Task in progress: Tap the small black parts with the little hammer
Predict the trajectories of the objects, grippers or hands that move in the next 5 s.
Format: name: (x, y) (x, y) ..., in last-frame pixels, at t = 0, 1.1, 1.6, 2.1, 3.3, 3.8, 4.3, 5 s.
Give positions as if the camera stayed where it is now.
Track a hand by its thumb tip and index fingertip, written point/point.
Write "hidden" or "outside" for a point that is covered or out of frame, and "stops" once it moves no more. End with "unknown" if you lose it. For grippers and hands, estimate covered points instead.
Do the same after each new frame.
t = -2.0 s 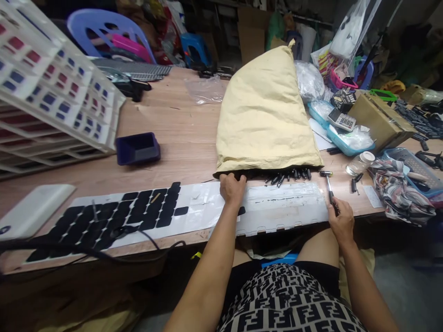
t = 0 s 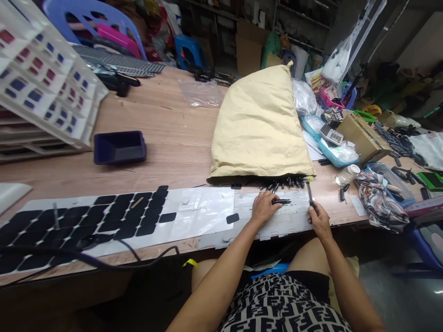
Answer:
small black plastic part: hidden hidden (267, 191) (282, 209) (281, 208) (280, 252) hidden hidden
small black plastic part: hidden hidden hidden (265, 189) (265, 189) (265, 189) (265, 189) (274, 206)
left hand: (280, 205)/(280, 201) (272, 227)/(274, 221) (265, 195)/(265, 194) (277, 213)/(278, 209) (277, 211)/(278, 208) (275, 253)/(278, 249) (269, 218)/(269, 211) (272, 209)/(271, 205)

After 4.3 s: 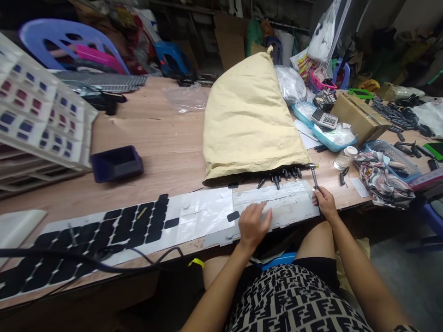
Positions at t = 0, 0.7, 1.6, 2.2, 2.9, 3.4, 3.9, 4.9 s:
small hammer with yellow tip: (315, 182) (316, 183) (291, 204) (314, 182) stops
small black plastic part: (261, 183) (272, 198) (272, 197) (272, 197) hidden hidden hidden hidden
left hand: (268, 210)/(267, 204) (271, 202)/(269, 198) (273, 200)/(272, 196) (273, 199)/(272, 196) (270, 242)/(273, 239) (263, 199)/(264, 193) (249, 165)/(250, 166) (271, 195)/(270, 193)
right hand: (314, 190)/(312, 189) (315, 190)/(312, 189) (296, 218)/(293, 209) (313, 189)/(311, 188) stops

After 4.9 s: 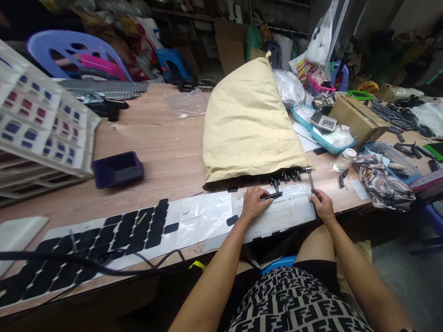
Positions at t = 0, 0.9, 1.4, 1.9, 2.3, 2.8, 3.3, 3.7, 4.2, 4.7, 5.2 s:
small hammer with yellow tip: (312, 185) (284, 205) (309, 185) stops
small black plastic part: (276, 185) (276, 185) (276, 185) (276, 185) (276, 185) (275, 184) (267, 198) stops
left hand: (271, 198)/(269, 196) (272, 198)/(270, 195) (272, 197)/(270, 195) (269, 253)/(270, 249) (273, 237)/(274, 230) (275, 188)/(273, 189) (269, 201)/(268, 197) stops
right hand: (312, 194)/(310, 191) (289, 216)/(285, 207) (308, 194)/(308, 190) stops

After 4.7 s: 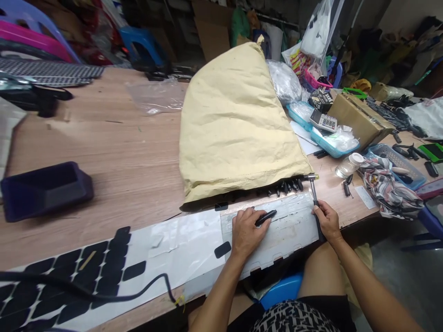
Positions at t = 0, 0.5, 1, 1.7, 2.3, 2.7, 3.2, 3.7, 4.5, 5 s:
small hammer with yellow tip: (315, 196) (315, 197) (290, 227) (291, 219) (312, 195) (312, 197) (313, 196) (313, 195) (312, 197) (313, 200)
small black plastic part: (265, 218) (267, 217) (266, 216) (267, 216) (278, 261) hidden hidden hidden hidden hidden
small black plastic part: hidden hidden hidden hidden hidden hidden hidden hidden (252, 196) (272, 210)
left hand: (267, 218)/(266, 214) (268, 219)/(265, 215) (269, 218)/(266, 213) (270, 218)/(267, 214) (278, 266)/(279, 256) (268, 271)/(258, 271) (297, 263)/(298, 259) (301, 273)/(297, 264) (257, 199)/(253, 205) (273, 213)/(272, 208)
right hand: (315, 206)/(313, 203) (315, 207)/(312, 203) (298, 241)/(292, 230) (299, 234)/(295, 223) (315, 205)/(311, 200) (313, 206)/(310, 202) (314, 205)/(310, 200) (314, 205)/(310, 201) (314, 205)/(310, 200) (315, 216)/(313, 206)

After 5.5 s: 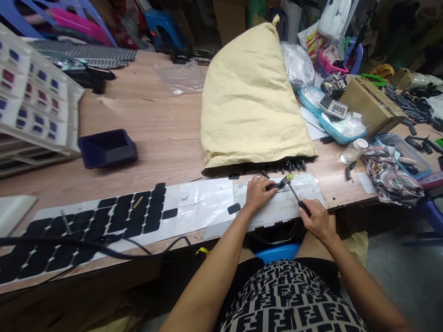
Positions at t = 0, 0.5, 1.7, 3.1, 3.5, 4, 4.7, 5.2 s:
small hammer with yellow tip: (296, 196) (299, 189) (316, 176) (297, 206) (295, 201) (321, 176) stops
small black plastic part: (265, 173) (265, 173) (265, 173) (276, 194) (277, 193) (283, 219) hidden hidden
left hand: (277, 188)/(277, 185) (277, 188)/(277, 184) (276, 194)/(274, 198) (278, 196)/(278, 192) (279, 196)/(278, 192) (284, 221)/(284, 215) (269, 192)/(268, 192) (252, 172)/(249, 171)
right hand: (302, 208)/(299, 199) (304, 201)/(301, 193) (317, 188)/(315, 183) (304, 218)/(299, 210) (302, 215)/(298, 206) (319, 181)/(318, 177) stops

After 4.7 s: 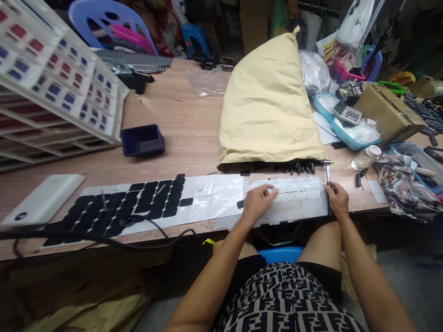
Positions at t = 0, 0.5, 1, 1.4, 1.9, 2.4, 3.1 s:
small hammer with yellow tip: (329, 180) (328, 180) (316, 189) (304, 198) (297, 200) (329, 181) (329, 182)
small black plastic part: hidden (259, 169) (283, 188) (283, 188) (281, 187) (284, 187) hidden
left hand: (277, 193)/(276, 193) (262, 172)/(259, 171) (284, 190)/(283, 186) (285, 190)/(284, 185) (285, 189)/(284, 185) (284, 189)/(284, 185) (283, 241)/(279, 238)

